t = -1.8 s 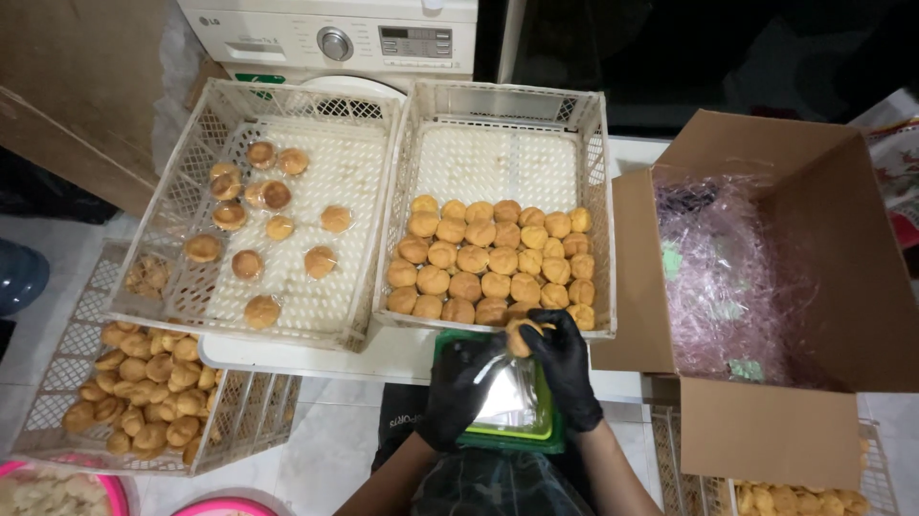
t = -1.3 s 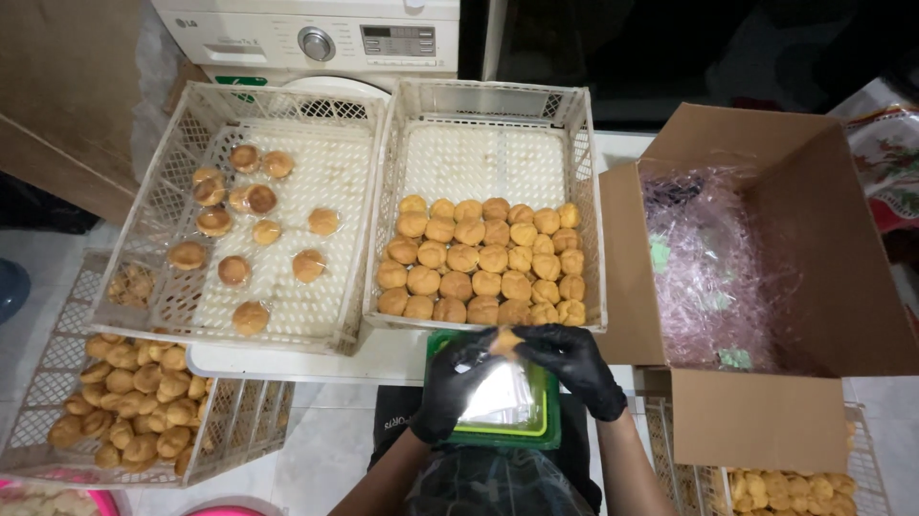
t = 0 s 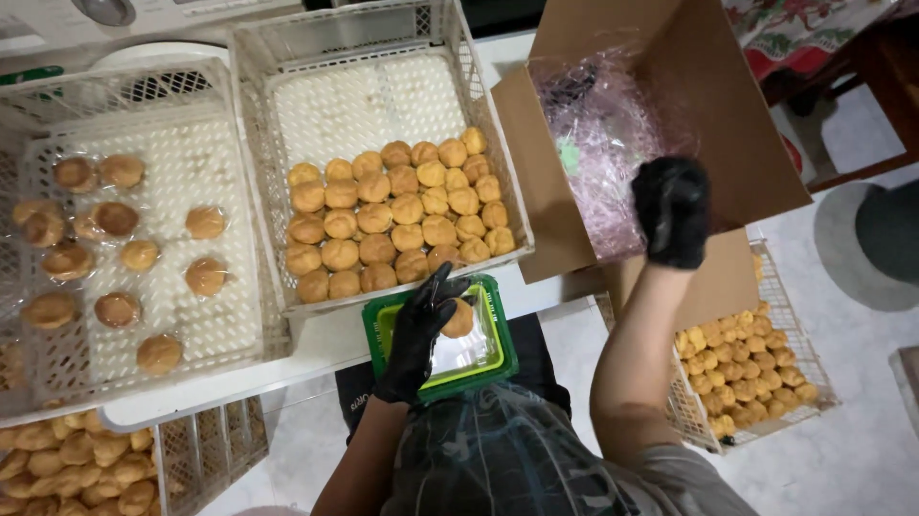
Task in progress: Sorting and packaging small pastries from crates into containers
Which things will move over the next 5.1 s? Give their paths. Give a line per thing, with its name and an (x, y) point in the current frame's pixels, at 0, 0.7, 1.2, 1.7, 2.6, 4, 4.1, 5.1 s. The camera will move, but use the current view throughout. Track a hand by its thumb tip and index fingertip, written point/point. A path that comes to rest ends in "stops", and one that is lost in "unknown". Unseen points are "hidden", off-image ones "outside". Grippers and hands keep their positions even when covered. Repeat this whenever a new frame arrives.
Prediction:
round golden pastry: (457, 318) (449, 304) (443, 335) (184, 248) stops
round golden pastry: hidden hidden hidden hidden (474, 229) (431, 296) (429, 299) (459, 331)
small clear plastic bag: (457, 314) (449, 304) (443, 332) (184, 248) stops
left hand: (468, 301)/(451, 268) (442, 298)/(450, 274) (430, 329)/(424, 298) (398, 326)/(364, 285) (444, 336)/(440, 317) (443, 312)/(417, 295) (444, 311)/(418, 294) (479, 314)/(459, 290)
right hand: (630, 178)/(623, 180) (465, 305)/(469, 279) (462, 314)/(458, 321) (425, 177)/(434, 151) (484, 221)/(477, 203) (448, 310)/(450, 296) (449, 312)/(447, 298) (463, 298)/(466, 279)

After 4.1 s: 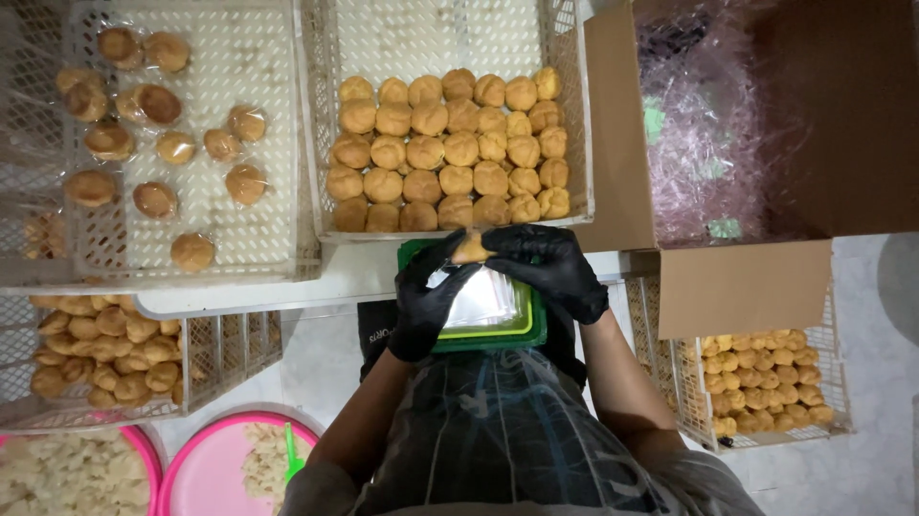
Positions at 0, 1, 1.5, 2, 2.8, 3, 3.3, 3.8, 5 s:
round golden pastry: (470, 249) (493, 287) (511, 295) (518, 288) (482, 260) (481, 267) (484, 268) (275, 185) (148, 189)
left hand: (482, 265)/(458, 242) (515, 273)/(498, 245) (522, 282)/(514, 246) (521, 274)/(515, 240) (459, 236)/(475, 214) (468, 240)/(478, 222) (466, 246)/(477, 239) (287, 220)/(347, 188) (467, 261)/(467, 256)
right hand: (488, 268)/(489, 253) (501, 254)/(508, 234) (564, 252)/(569, 243) (588, 216)/(598, 206) (553, 251)/(562, 221) (502, 268)/(515, 245) (507, 256)/(499, 247) (503, 181)/(501, 164) (511, 243)/(515, 200)

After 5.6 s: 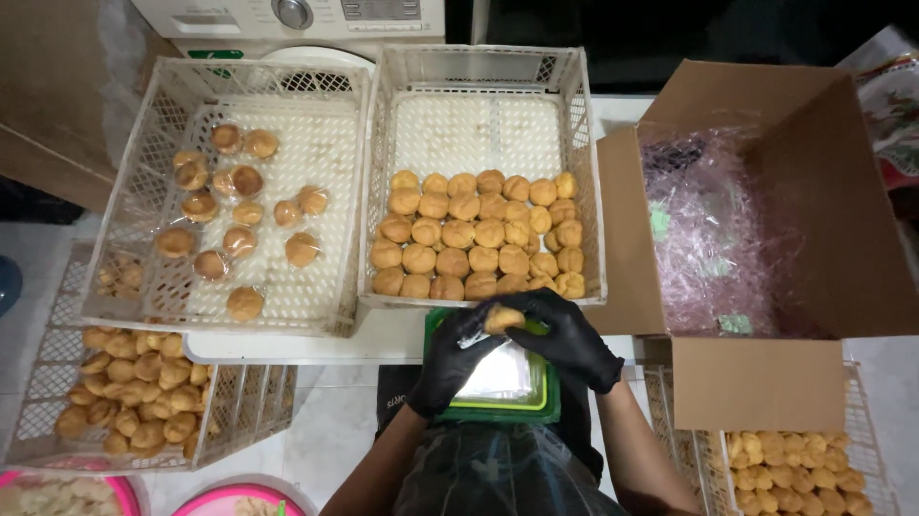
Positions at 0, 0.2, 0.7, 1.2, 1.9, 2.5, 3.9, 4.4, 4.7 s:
round golden pastry: (503, 318) (503, 318) (496, 341) (494, 346) (504, 343) (491, 322) (292, 242) (266, 220) (266, 220)
left hand: (506, 338)/(495, 308) (512, 331)/(500, 303) (512, 351)/(506, 311) (515, 341)/(506, 310) (513, 325)/(508, 290) (477, 296)/(481, 276) (353, 302)/(386, 257) (488, 359)/(485, 339) (483, 341)/(494, 327)
right hand: (506, 330)/(508, 305) (511, 328)/(510, 305) (513, 345)/(504, 335) (521, 344)/(510, 338) (718, 267)/(725, 267) (627, 270)/(622, 252) (528, 234)/(539, 206) (560, 212)/(565, 219) (551, 235)/(551, 203)

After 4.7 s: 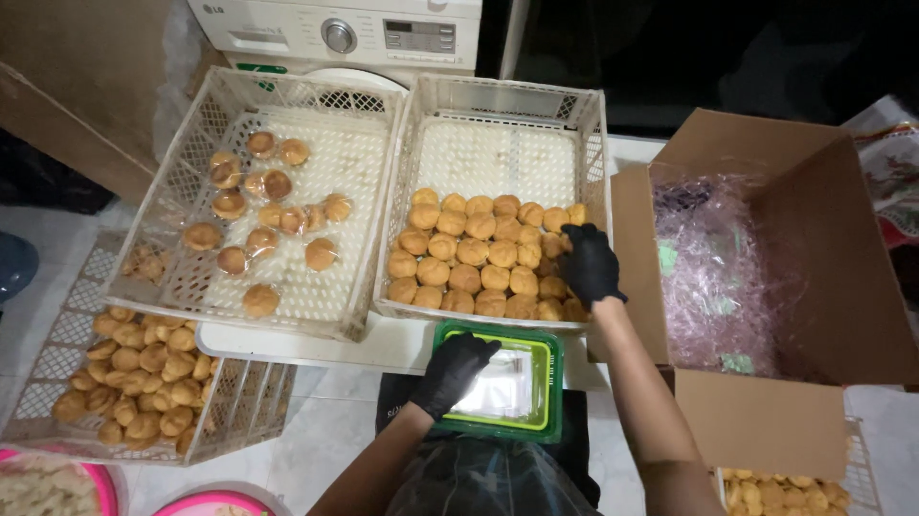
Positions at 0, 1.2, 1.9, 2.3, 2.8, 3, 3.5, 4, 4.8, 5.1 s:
round golden pastry: hidden (510, 331) (509, 345) (505, 350) (504, 370) (515, 366) (510, 360) (488, 360) (503, 370) (471, 347)
left hand: (487, 358)/(500, 344) (509, 348)/(497, 314) (528, 363)/(516, 320) (527, 366)/(517, 324) (536, 372)/(528, 333) (531, 351)/(525, 321) (521, 333)/(526, 311) (490, 332)/(493, 309) (484, 353)/(482, 339) (436, 336)/(431, 325)
right hand: (561, 260)/(564, 229) (508, 344)/(515, 314) (525, 344)/(519, 334) (522, 350)/(513, 338) (529, 367)/(515, 358) (530, 328)/(536, 315) (718, 250)/(729, 249) (726, 275)/(714, 286) (524, 348)/(521, 337) (517, 326)/(509, 331)

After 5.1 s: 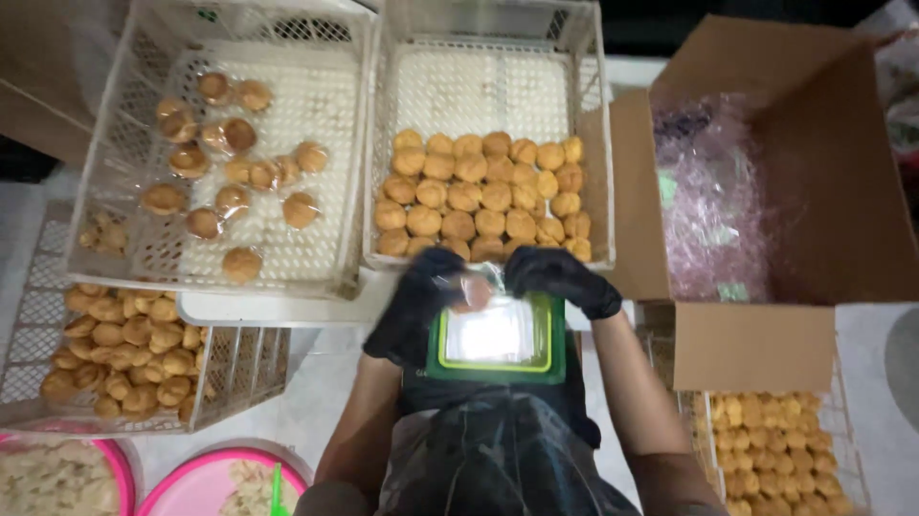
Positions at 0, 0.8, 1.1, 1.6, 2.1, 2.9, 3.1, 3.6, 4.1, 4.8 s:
round golden pastry: (471, 292) (203, 196) stops
round golden pastry: (573, 149) (567, 141) (564, 137) (546, 223) (516, 268) (523, 260) (520, 260) (521, 277) (527, 303) (529, 300)
left hand: (437, 285)/(431, 273) (489, 316)/(493, 306) (493, 302)/(504, 291) (500, 287)/(501, 283) (491, 295)/(490, 302) (512, 278)/(511, 264) (506, 275)/(501, 256) (534, 289)/(527, 261) (539, 293)/(531, 273) (536, 283)/(528, 247)
right hand: (521, 268)/(513, 273) (536, 134)/(539, 110) (557, 146)/(560, 128) (548, 225)/(548, 201) (521, 267)/(521, 244) (527, 258)/(529, 249) (528, 278)/(531, 253) (534, 288)/(533, 280) (526, 304)/(532, 298) (534, 260)/(543, 248)

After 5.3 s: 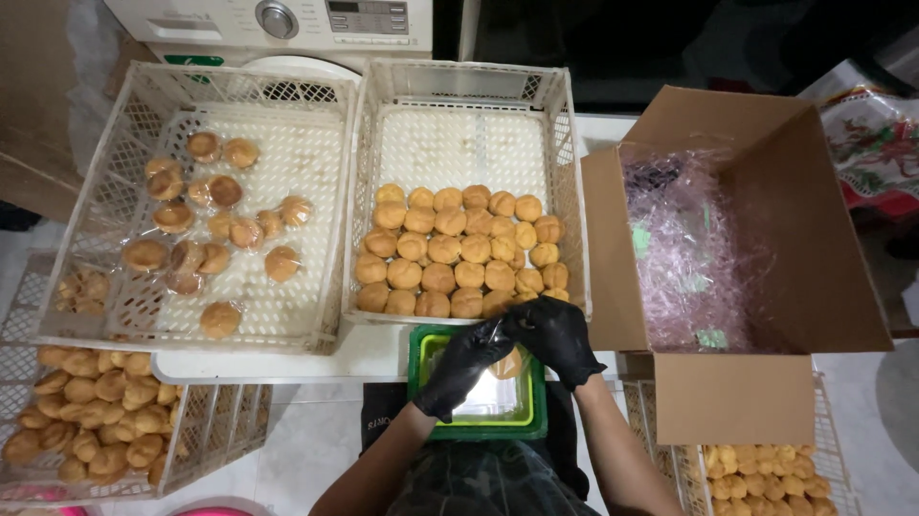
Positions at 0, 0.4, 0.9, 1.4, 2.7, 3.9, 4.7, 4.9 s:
round golden pastry: (505, 361) (484, 337) (452, 315) (461, 312) (259, 236) stops
round golden pastry: (527, 208) (527, 208) (527, 208) (527, 208) (515, 229) (513, 320) (501, 324) (500, 331)
small clear plastic bag: hidden hidden hidden hidden hidden (459, 341) (481, 350) (484, 349)
left hand: (521, 343)/(518, 317) (490, 312)/(487, 296) (438, 296)/(440, 267) (440, 307)/(440, 287) (474, 356)/(488, 353) (442, 331)/(453, 318) (482, 340)/(488, 331) (483, 344)/(488, 328)
right hand: (509, 325)/(513, 315) (660, 238)/(664, 234) (635, 209)/(639, 221) (483, 304)/(476, 276) (516, 224)/(516, 205) (526, 313)/(520, 292) (509, 308)/(525, 304) (502, 306)/(507, 308)

